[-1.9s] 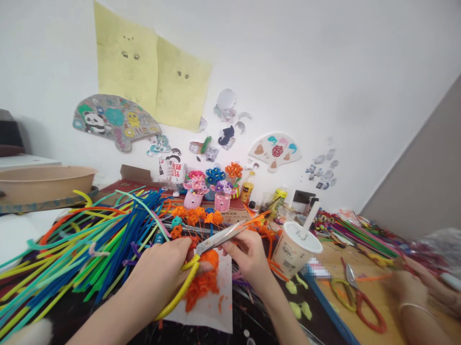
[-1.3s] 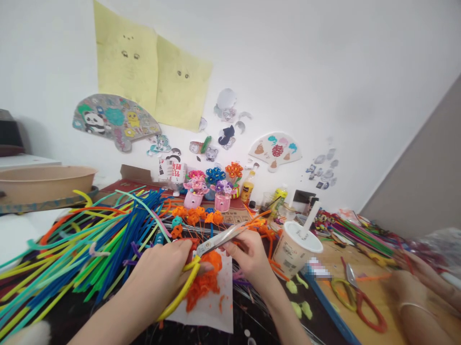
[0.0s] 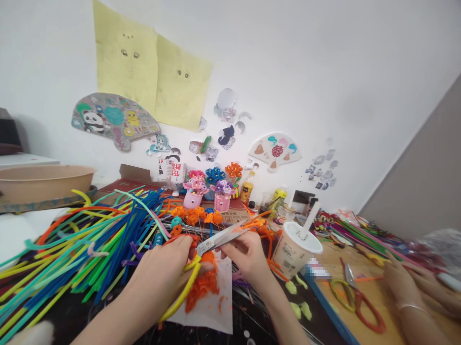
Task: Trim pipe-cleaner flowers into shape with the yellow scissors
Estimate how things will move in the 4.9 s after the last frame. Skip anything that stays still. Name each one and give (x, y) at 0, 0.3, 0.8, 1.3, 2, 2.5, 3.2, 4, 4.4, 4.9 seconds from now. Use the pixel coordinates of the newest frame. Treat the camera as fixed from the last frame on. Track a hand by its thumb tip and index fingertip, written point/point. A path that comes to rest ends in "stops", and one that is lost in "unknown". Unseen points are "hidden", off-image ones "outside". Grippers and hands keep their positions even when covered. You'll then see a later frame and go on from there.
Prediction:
large scissors with yellow and red handles: (197, 254) (197, 254) (198, 255) (197, 255) (198, 255) (197, 253) (198, 256) (198, 255) (198, 255) (192, 245)
left hand: (201, 257)/(189, 263) (202, 257)/(189, 265) (199, 259)/(187, 265) (202, 259)/(189, 264) (201, 258)/(187, 269) (196, 259)/(189, 260) (199, 257)/(185, 269) (204, 257)/(191, 264) (203, 256)/(189, 270) (205, 247)/(189, 261)
right hand: (220, 242)/(214, 252) (220, 242)/(215, 253) (221, 241)/(218, 253) (220, 242)/(215, 253) (220, 243)/(218, 253) (219, 243)/(212, 249) (218, 246)/(213, 252) (223, 241)/(218, 249) (223, 241)/(219, 250) (226, 232)/(224, 241)

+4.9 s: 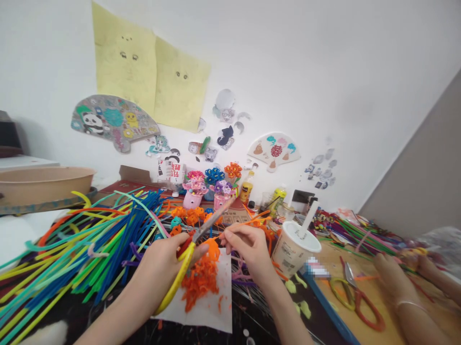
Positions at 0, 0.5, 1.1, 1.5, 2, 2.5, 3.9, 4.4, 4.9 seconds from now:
large scissors with yellow and red handles: (192, 244) (190, 244) (190, 244) (190, 242) (196, 249) (193, 249) (196, 256) stops
orange pipe cleaner: (243, 224) (235, 228) (229, 224) (228, 227) (232, 229) (242, 225) stops
left hand: (204, 247)/(188, 260) (208, 252)/(196, 265) (215, 250)/(190, 282) (209, 254)/(192, 276) (206, 257)/(193, 268) (202, 255)/(191, 258) (202, 257)/(186, 268) (202, 257)/(184, 270) (197, 257)/(182, 272)
right hand: (225, 232)/(222, 240) (211, 242)/(209, 252) (217, 240)/(216, 244) (212, 250)/(212, 251) (211, 246)/(212, 249) (218, 240)/(217, 248) (224, 243)/(221, 254) (223, 243)/(222, 255) (220, 241)/(219, 250)

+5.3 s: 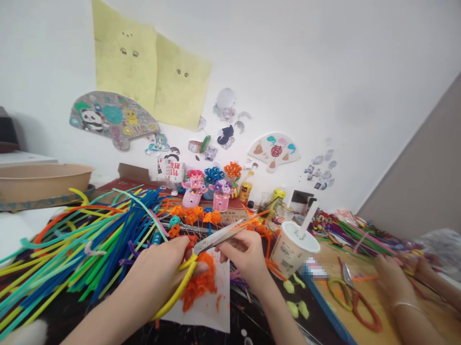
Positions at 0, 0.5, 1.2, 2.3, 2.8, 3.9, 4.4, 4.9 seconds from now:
left hand: (196, 261)/(183, 266) (198, 257)/(186, 263) (198, 252)/(182, 269) (198, 257)/(184, 267) (199, 259)/(183, 269) (201, 256)/(180, 276) (195, 264)/(181, 275) (198, 256)/(186, 263)
right hand: (218, 244)/(216, 252) (217, 246)/(213, 252) (216, 243)/(212, 247) (218, 246)/(215, 253) (220, 246)/(224, 260) (226, 233)/(226, 236) stops

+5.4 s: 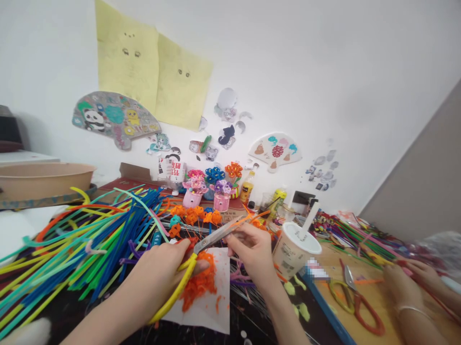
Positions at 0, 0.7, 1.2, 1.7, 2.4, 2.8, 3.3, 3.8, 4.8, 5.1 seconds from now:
orange pipe cleaner: (237, 226) (236, 227) (236, 227) (234, 227) (231, 230) stops
right hand: (226, 236)/(226, 242) (226, 236)/(226, 244) (226, 235)/(227, 243) (223, 239)/(222, 242) (224, 238)/(223, 243) (223, 242)/(221, 246) (223, 242)/(223, 249) (220, 243)/(218, 248) (220, 242)/(220, 246) (221, 243)/(221, 251)

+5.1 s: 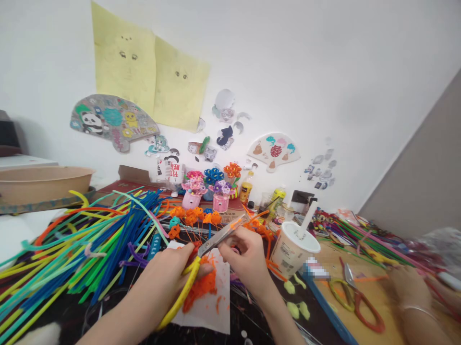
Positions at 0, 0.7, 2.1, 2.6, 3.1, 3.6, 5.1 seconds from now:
large scissors with yellow and red handles: (198, 256) (196, 254) (194, 251) (199, 259) (198, 261) (199, 263) (199, 265)
left hand: (201, 263)/(193, 271) (203, 255)/(187, 272) (203, 257)/(195, 265) (210, 263)/(197, 276) (208, 265)/(198, 279) stops
right hand: (220, 243)/(220, 252) (221, 242)/(220, 249) (230, 230)/(232, 236) (229, 233)/(232, 242) (228, 234)/(229, 244) stops

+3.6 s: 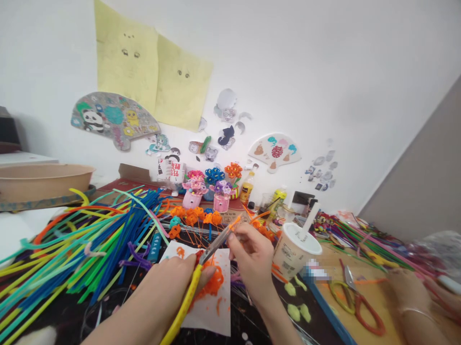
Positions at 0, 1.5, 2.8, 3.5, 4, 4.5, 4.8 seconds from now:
large scissors with yellow and red handles: (200, 264) (200, 266) (201, 263) (165, 243) (148, 276) (145, 254) (144, 252)
orange pipe cleaner: (230, 228) (230, 229) (230, 228) (241, 229) (245, 230) (247, 224) (244, 226)
left hand: (209, 266)/(198, 280) (207, 267)/(197, 282) (210, 261)/(200, 288) (171, 250)/(153, 250) (126, 273)/(164, 249) (111, 251)/(134, 229) (105, 251)/(139, 232)
right hand: (230, 234)/(230, 245) (232, 233)/(230, 245) (225, 241)/(225, 253) (245, 224)/(245, 229) (250, 223)/(249, 227) (249, 222)/(248, 227) (246, 222)/(245, 226)

